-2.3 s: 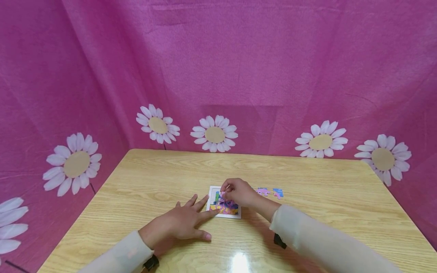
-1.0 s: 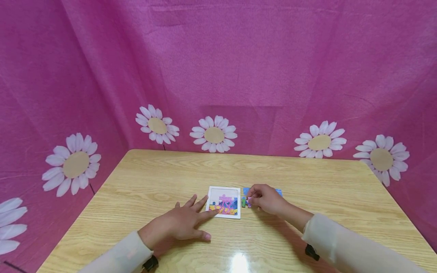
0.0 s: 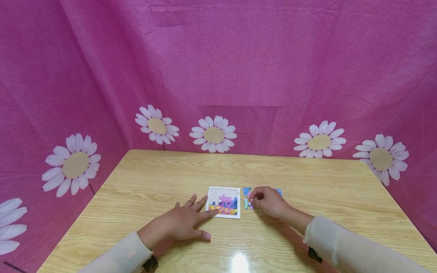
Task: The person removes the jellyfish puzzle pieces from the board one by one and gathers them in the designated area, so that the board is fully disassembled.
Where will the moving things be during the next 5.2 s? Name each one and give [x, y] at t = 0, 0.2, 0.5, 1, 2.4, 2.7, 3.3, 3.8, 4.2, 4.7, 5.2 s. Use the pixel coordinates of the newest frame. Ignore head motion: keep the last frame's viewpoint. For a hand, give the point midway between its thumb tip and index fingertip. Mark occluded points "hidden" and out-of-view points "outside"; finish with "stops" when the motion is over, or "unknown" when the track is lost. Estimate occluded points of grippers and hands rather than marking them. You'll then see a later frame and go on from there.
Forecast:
right hand: [252, 200] [252, 200] [252, 200] [252, 200] [230, 198] [229, 199] [228, 199] [228, 196] [225, 195] [228, 193] [235, 192]

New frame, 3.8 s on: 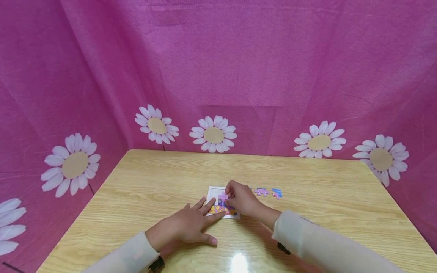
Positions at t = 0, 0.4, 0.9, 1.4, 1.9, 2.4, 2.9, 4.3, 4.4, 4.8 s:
pink and purple puzzle piece: [223, 199] [222, 199] [225, 199] [232, 198] [242, 198] [253, 199] [262, 202] [264, 206] stops
right hand: [228, 196] [225, 195] [228, 193] [235, 193] [245, 192] [256, 194] [264, 197] [265, 199] [265, 199] [260, 193]

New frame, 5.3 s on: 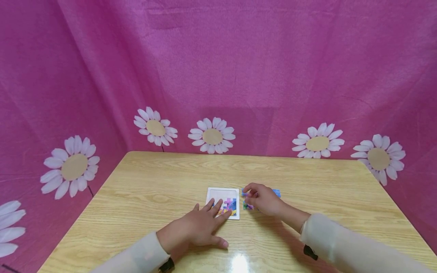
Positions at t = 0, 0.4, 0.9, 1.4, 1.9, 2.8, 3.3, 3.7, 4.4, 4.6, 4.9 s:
blue and pink puzzle piece: [231, 203] [231, 203] [231, 203] [231, 202] [231, 202] [238, 200] [250, 200] [261, 201] [276, 204] stops
right hand: [245, 194] [237, 200] [237, 202] [237, 199] [236, 197] [244, 195] [255, 195] [264, 197] [278, 200] stops

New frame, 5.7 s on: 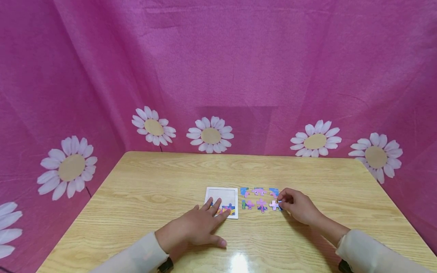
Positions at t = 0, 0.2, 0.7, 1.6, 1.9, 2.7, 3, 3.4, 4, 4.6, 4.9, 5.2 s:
right hand: [279, 200] [279, 199] [279, 199] [275, 193] [268, 192] [244, 193] [235, 195] [224, 197] [217, 204] stops

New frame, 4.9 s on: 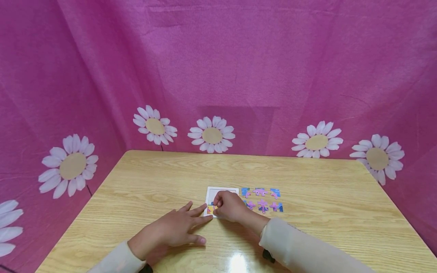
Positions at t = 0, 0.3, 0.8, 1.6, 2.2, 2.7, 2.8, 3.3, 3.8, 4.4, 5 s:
yellow corner puzzle piece with blue tab: [212, 209] [212, 209] [212, 208] [212, 208] [212, 207] [214, 207] [214, 206] [216, 207] [225, 208] [238, 214] [250, 219]
right hand: [218, 208] [218, 207] [217, 205] [215, 203] [215, 201] [216, 199] [216, 199] [218, 199] [227, 200] [240, 204] [251, 211]

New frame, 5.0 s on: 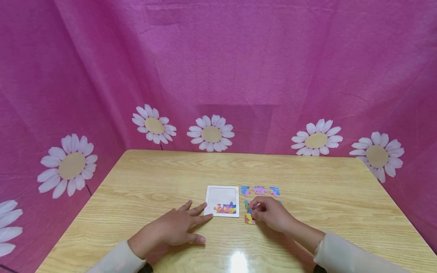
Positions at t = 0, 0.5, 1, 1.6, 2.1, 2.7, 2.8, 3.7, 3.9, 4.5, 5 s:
right hand: [251, 209] [252, 212] [252, 212] [253, 211] [252, 209] [242, 204] [240, 203] [228, 205] stops

